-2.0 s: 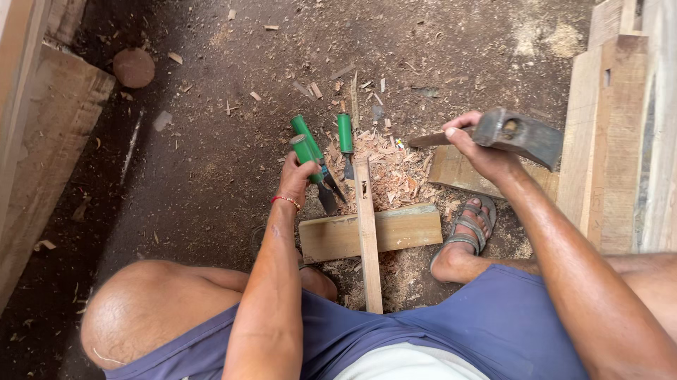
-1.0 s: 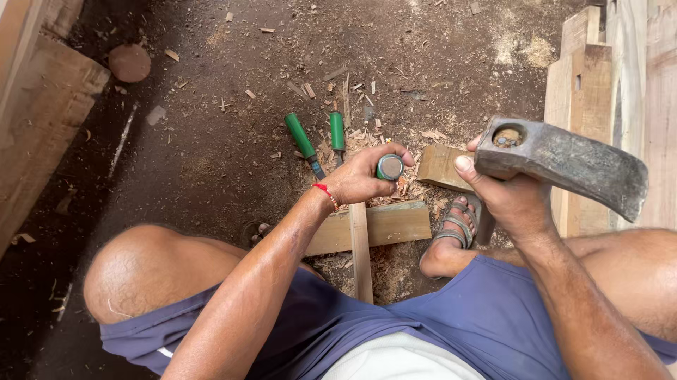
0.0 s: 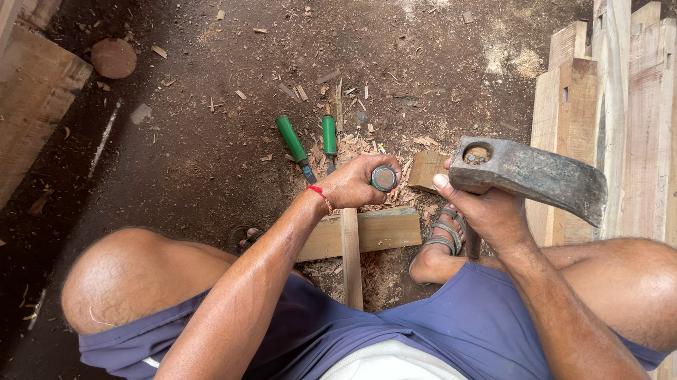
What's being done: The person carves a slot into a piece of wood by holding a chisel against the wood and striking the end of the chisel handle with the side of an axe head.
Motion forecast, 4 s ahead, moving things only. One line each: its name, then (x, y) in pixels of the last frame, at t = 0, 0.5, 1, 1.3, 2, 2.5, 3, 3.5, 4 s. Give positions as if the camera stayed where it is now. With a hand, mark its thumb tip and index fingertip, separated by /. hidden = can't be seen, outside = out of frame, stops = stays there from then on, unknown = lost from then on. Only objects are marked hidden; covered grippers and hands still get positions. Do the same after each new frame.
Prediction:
green-handled chisel with metal cap: (384, 178) (383, 180) (378, 182) (375, 181) (370, 182) (357, 184) (372, 174) (389, 175) (385, 176)
steel axe (adze) with dark wooden handle: (513, 176) (504, 178) (456, 195) (455, 199) (449, 196) (425, 191) (471, 167) (531, 146) (522, 153)
left hand: (385, 202)/(395, 181) (384, 203)/(396, 184) (382, 204)/(402, 179) (375, 201)/(395, 180) (372, 201)/(386, 186) (366, 206)/(383, 189) (380, 192)/(387, 178) (388, 198)/(402, 178) (382, 199)/(397, 180)
right hand: (438, 184)/(450, 165) (431, 186)/(443, 177) (407, 185)/(416, 170) (412, 183)/(421, 169) (408, 194)/(406, 173) (401, 191)/(397, 168) (419, 172)/(420, 156) (457, 160)/(472, 150) (447, 164)/(457, 156)

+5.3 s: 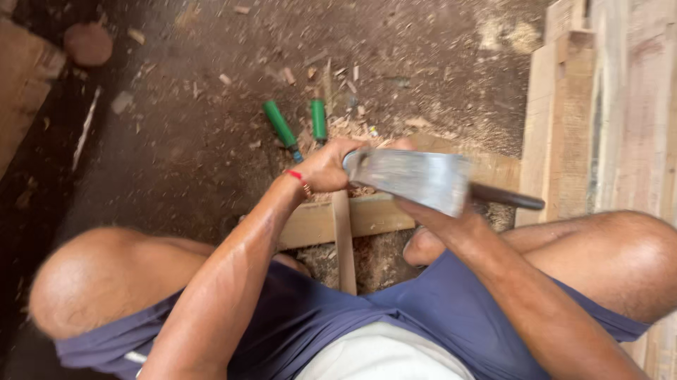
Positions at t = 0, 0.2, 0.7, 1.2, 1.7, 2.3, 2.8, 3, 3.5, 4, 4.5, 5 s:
green-handled chisel with metal cap: (350, 163) (346, 170) (360, 176) (368, 153) (367, 165) (353, 169) (351, 175) (366, 161) (370, 158) (369, 165) (361, 169) (348, 169)
steel axe (adze) with dark wooden handle: (428, 183) (410, 179) (432, 182) (486, 150) (480, 146) (418, 177) (425, 187) (463, 153) (486, 129) (470, 143) hidden hidden
right hand: (392, 186)/(393, 160) (387, 188)/(384, 168) (397, 177)/(401, 162) (412, 158)/(429, 147) (411, 158)/(421, 141) (380, 173)/(385, 156) (399, 151)/(382, 160) (436, 130)/(447, 122) (418, 152)/(432, 150) (406, 166)/(418, 147) unknown

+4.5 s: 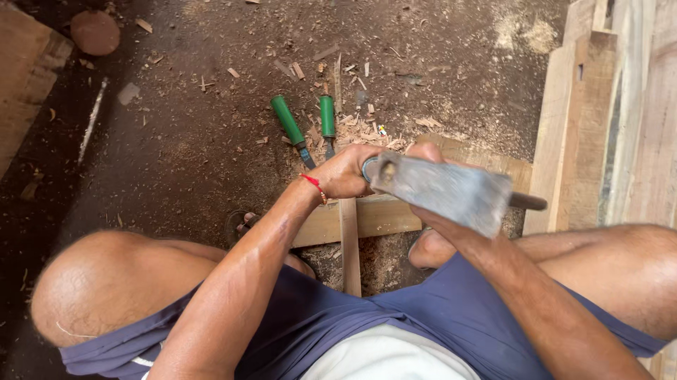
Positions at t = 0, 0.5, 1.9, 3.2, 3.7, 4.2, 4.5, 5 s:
green-handled chisel with metal cap: (369, 169) (356, 168) (364, 165) (377, 149) (369, 161) (351, 169) (351, 108) (337, 161)
steel axe (adze) with dark wooden handle: hidden hidden (434, 182) (484, 148) (445, 175) (417, 179) (506, 145) (462, 140)
left hand: (384, 189)/(396, 166) (371, 188)/(389, 156) (387, 186)/(392, 168) (382, 171)/(390, 152) (384, 183)/(391, 160) (371, 183)/(373, 167) (365, 130)/(364, 94) (357, 175)/(354, 161)

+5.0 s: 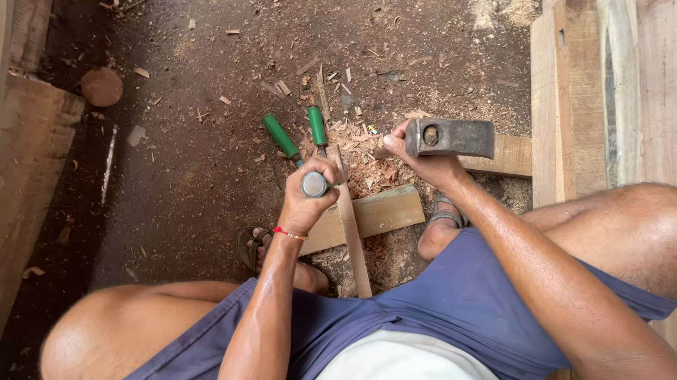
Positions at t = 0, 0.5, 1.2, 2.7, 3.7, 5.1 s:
steel axe (adze) with dark wooden handle: (444, 138) (446, 142) (445, 145) (404, 183) (368, 190) (483, 141)
left hand: (338, 194)/(331, 182) (334, 196)/(330, 185) (334, 198)/(330, 187) (349, 196)/(342, 175) (350, 188)/(344, 180) (334, 186)/(323, 176)
right hand: (385, 145)/(394, 148) (390, 149)/(396, 148) (388, 153)/(395, 150) (361, 183)/(375, 169) (367, 191)/(367, 172) (403, 152)/(415, 144)

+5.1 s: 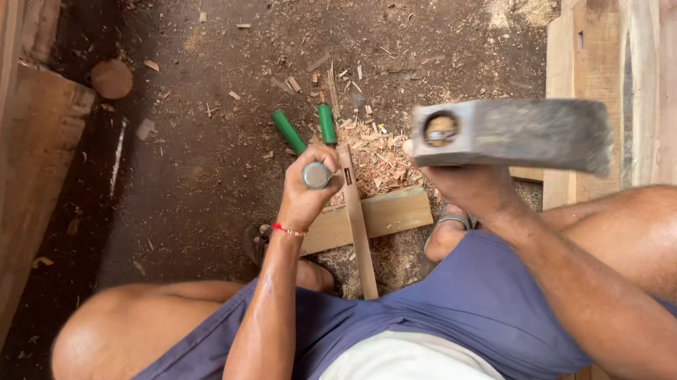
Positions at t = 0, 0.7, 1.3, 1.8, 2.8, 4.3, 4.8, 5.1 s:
green-handled chisel with metal cap: (316, 175) (327, 187) (327, 185) (331, 186) (325, 172) (328, 179) (336, 175) (324, 174)
steel axe (adze) with dark wooden handle: (497, 135) (505, 110) (488, 116) (459, 131) (431, 189) (389, 184) (405, 202) (432, 171)
left hand: (342, 180)/(332, 169) (346, 197)/(341, 186) (346, 196)/(342, 184) (348, 196)/(344, 186) (345, 183)/(338, 168) (366, 182)/(356, 169) (366, 180)/(353, 174) (346, 185)/(338, 173)
right hand: (415, 146)/(427, 138) (418, 141)/(433, 141) (407, 156)/(423, 142) (394, 168)/(403, 143) (388, 201)/(387, 175) (369, 176)/(368, 158) (369, 209)/(379, 181) (377, 190)/(390, 164)

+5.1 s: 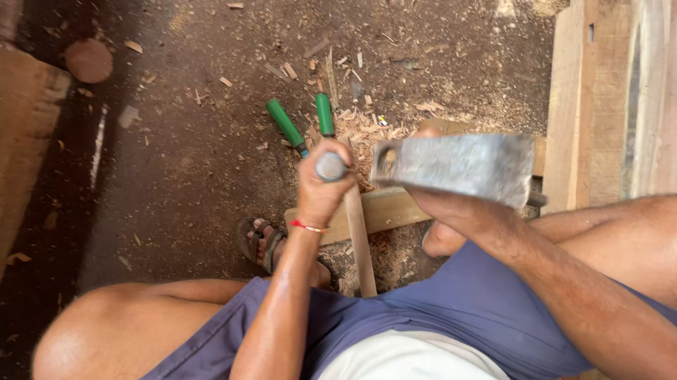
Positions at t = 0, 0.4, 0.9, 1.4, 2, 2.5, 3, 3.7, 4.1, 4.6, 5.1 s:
green-handled chisel with metal cap: (331, 167) (321, 169) (339, 167) (336, 168) (340, 163) (344, 158) (337, 168) (336, 167) (341, 168) (340, 164) (339, 160)
steel axe (adze) with dark wooden handle: (455, 169) (458, 141) (442, 163) (401, 182) (394, 174) (425, 172) (459, 136) (407, 177) (396, 176) (396, 170) (467, 145)
left hand: (354, 178)/(347, 166) (346, 176)/(337, 166) (359, 178)/(354, 167) (367, 173)/(357, 162) (377, 169)/(366, 162) (374, 169)/(365, 156) (360, 179)/(353, 166) (369, 172)/(361, 159) (373, 174)/(367, 164) (376, 176)/(368, 165) (362, 166)/(357, 157)
right hand: (395, 187)/(410, 159) (402, 174)/(412, 153) (391, 175)/(391, 158) (383, 185)/(380, 161) (378, 172)/(376, 154) (392, 169)/(388, 145) (401, 169)/(412, 146) (379, 176)/(387, 163) (371, 182)/(376, 168) (392, 171)/(389, 171) (389, 143)/(405, 130)

